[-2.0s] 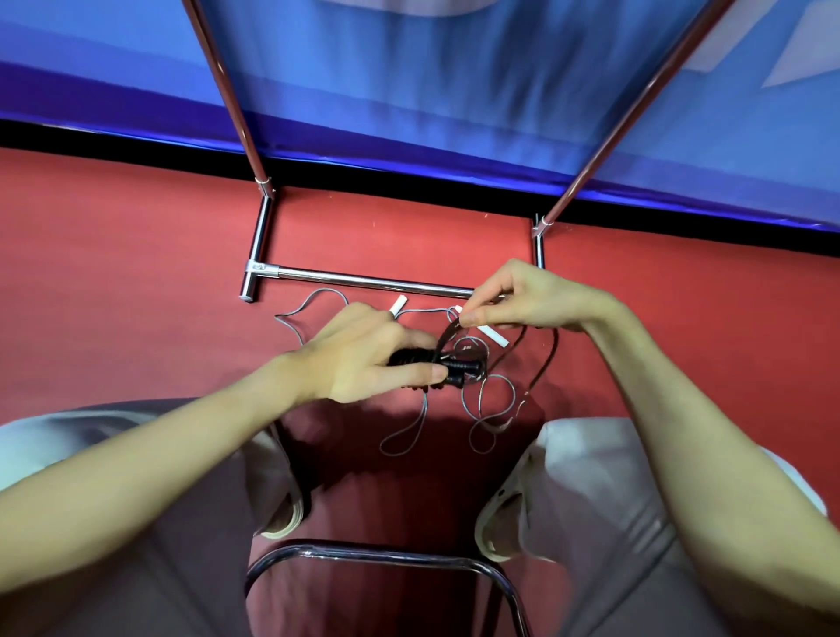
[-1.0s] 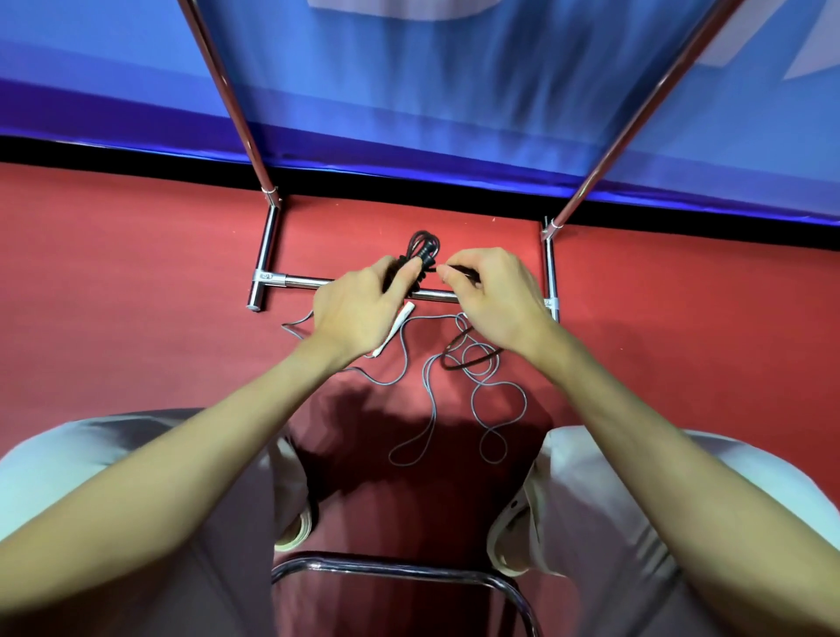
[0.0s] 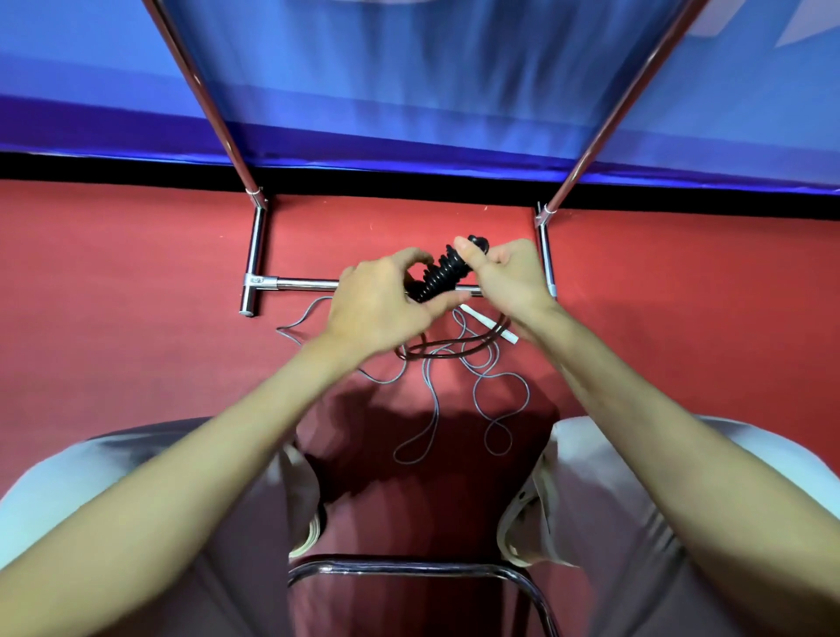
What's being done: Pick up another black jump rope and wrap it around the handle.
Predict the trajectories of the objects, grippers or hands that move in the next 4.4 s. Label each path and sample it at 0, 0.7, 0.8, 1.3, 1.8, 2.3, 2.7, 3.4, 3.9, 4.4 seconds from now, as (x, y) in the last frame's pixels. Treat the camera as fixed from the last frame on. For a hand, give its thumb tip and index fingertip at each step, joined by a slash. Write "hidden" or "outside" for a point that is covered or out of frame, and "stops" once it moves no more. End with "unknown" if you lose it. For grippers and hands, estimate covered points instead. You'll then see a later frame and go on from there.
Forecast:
black jump rope: (437, 276) (389, 266) (385, 262) (331, 279) (436, 364) (435, 351) (386, 302) (425, 355) (459, 379) (435, 329)
left hand: (468, 287)/(433, 269) (381, 221)/(404, 259) (372, 219)/(395, 254) (310, 239)/(333, 272) (432, 326)/(407, 360) (457, 310)/(449, 367) (386, 260)/(406, 309) (432, 303)/(431, 356) (493, 343)/(458, 387) (459, 271)/(450, 354)
right hand: (455, 239)/(489, 275) (437, 236)/(440, 272) (436, 237)/(431, 263) unknown

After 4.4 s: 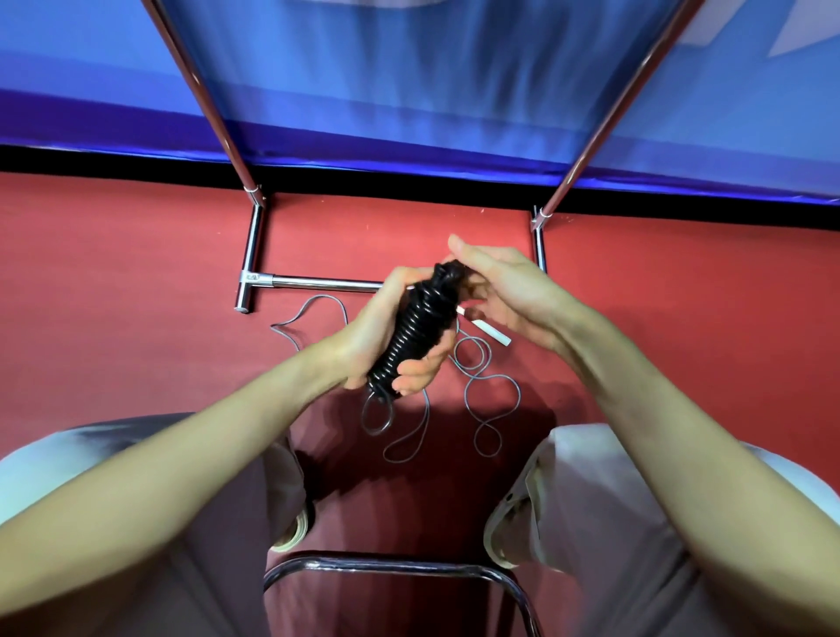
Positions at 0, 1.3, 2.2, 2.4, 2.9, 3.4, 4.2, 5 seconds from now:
black jump rope: (417, 328) (396, 302) (404, 301) (406, 289) (404, 284) (405, 296) (385, 324) (397, 285)
left hand: (441, 271)/(430, 353) (411, 255)/(421, 311) (409, 224)/(433, 277) (418, 229)/(412, 244) (397, 228)/(399, 244) (409, 248)/(410, 256) (420, 281)/(412, 286) (426, 294)/(397, 294)
right hand: (443, 246)/(437, 276) (429, 235)/(416, 211) (426, 246)/(424, 218) (426, 231)/(428, 201) (426, 214)/(418, 193) (430, 236)/(429, 225) (428, 279)/(420, 268) (424, 272)/(421, 253)

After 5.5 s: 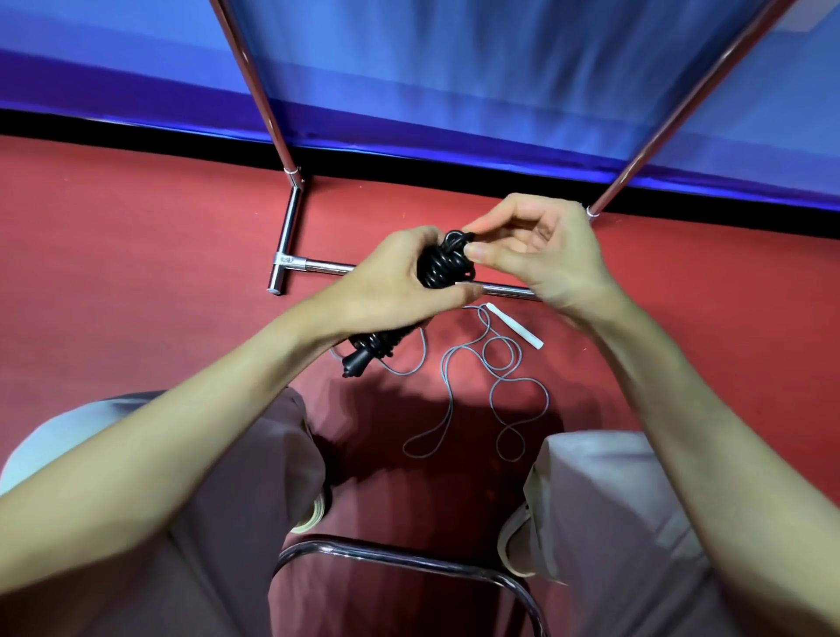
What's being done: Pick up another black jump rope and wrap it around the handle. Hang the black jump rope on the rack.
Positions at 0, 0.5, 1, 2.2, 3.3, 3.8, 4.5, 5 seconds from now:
black jump rope: (430, 272) (427, 262) (491, 37) outside outside outside outside hidden
left hand: (476, 279)/(454, 271) (442, 186)/(437, 200) unknown
right hand: (465, 257)/(473, 238) (486, 195)/(479, 172) unknown

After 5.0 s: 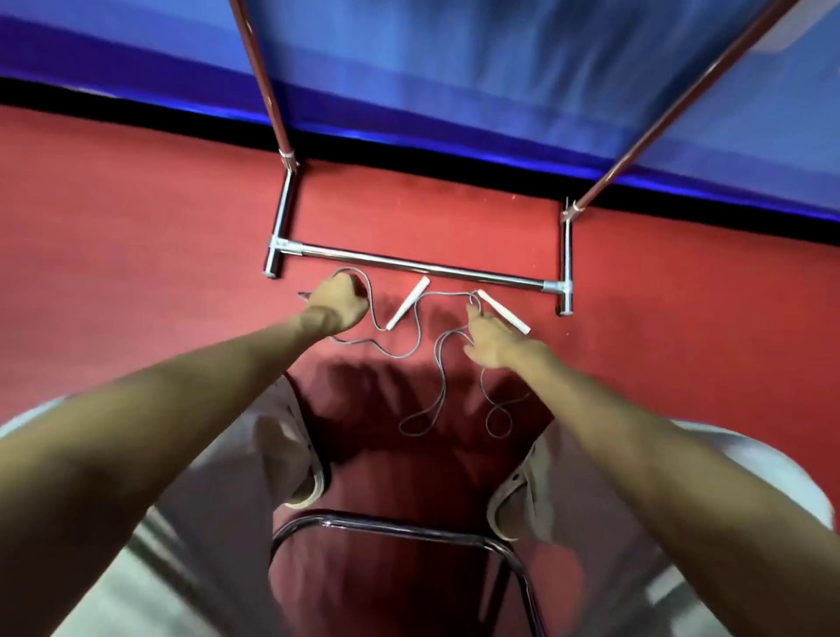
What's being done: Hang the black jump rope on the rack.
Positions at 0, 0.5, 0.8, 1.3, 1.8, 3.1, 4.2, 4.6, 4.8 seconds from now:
grey jump rope with white handles: (440, 322) (440, 322) (447, 318) (444, 289) (460, 272) (468, 237) (502, 216) (385, 59) (344, 93)
left hand: (358, 299)/(359, 301) (407, 302)/(401, 296) (403, 313)/(404, 302) (395, 273)/(388, 263) (428, 226)/(434, 235) (461, 220)/(454, 244) (524, 260)/(496, 299) (398, 60)/(418, 119) (372, 97)/(373, 149)
right hand: (467, 345)/(474, 308) (504, 320)/(505, 302) (502, 311)/(506, 302) (504, 255)/(503, 264) (533, 248)/(546, 252) (502, 212)/(486, 202) (595, 165)/(532, 176) (488, 203)/(472, 244) (470, 230)/(459, 253)

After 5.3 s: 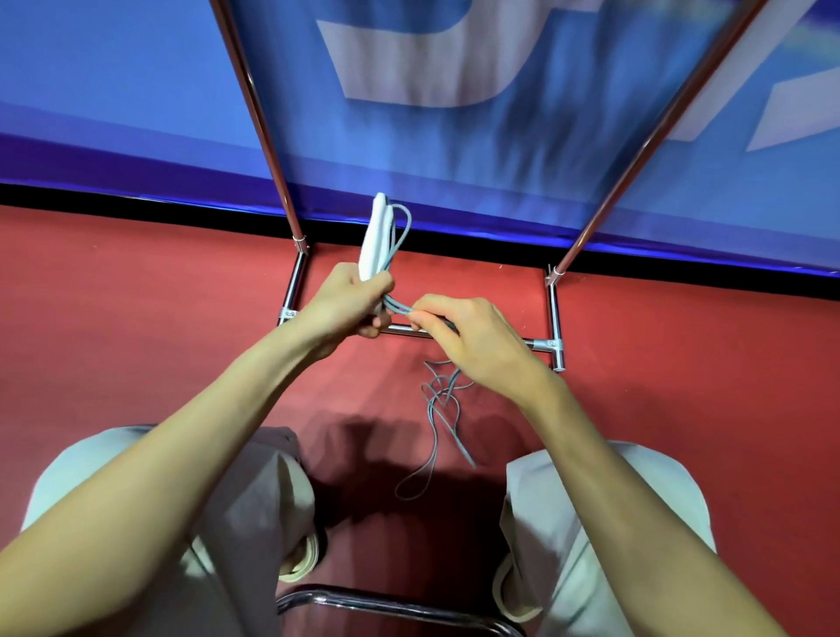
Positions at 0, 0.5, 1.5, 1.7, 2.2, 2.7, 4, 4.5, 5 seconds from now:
grey jump rope with white handles: (377, 247) (335, 231) (424, 403) (426, 403) (420, 393) (471, 372) (438, 357) (446, 439) (465, 371)
left hand: (386, 287)/(379, 288) (357, 266)/(352, 272) (417, 431)/(418, 428) (433, 436)/(411, 434) (398, 405)/(385, 394) (459, 413)/(435, 413) (421, 373)/(415, 376) (437, 429)/(416, 425) (423, 358)/(428, 375)
right hand: (411, 311)/(417, 327) (433, 291)/(427, 306) (406, 379)/(420, 374) (409, 379)/(427, 378) (436, 370)/(474, 385) (452, 313)/(474, 345) (430, 356)/(430, 361) (430, 400)/(476, 394) (486, 305)/(500, 348)

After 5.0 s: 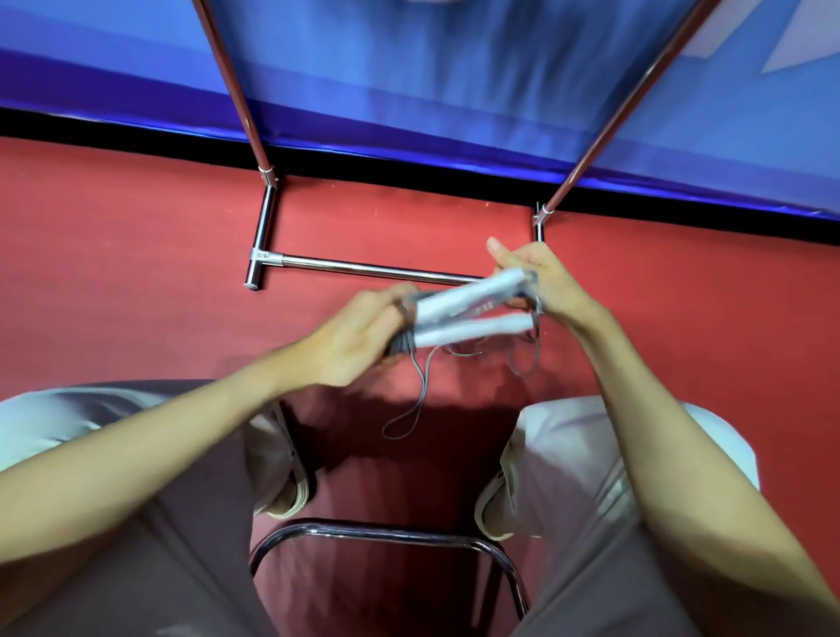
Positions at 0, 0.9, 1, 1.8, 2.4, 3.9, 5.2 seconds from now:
grey jump rope with white handles: (459, 315) (439, 357) (443, 369) (474, 310) (378, 200) (435, 294) (449, 234)
left hand: (416, 302)/(420, 320) (415, 368)/(403, 341) (422, 387)/(407, 356) (440, 297)/(420, 315) (338, 213)/(355, 227) (398, 325)/(401, 290) (400, 194)/(401, 248)
right hand: (480, 245)/(495, 291) (423, 298)/(428, 302) (424, 307)/(433, 306) (490, 262)/(499, 273) (433, 250)/(423, 263) (419, 270)/(433, 309) (427, 222)/(436, 233)

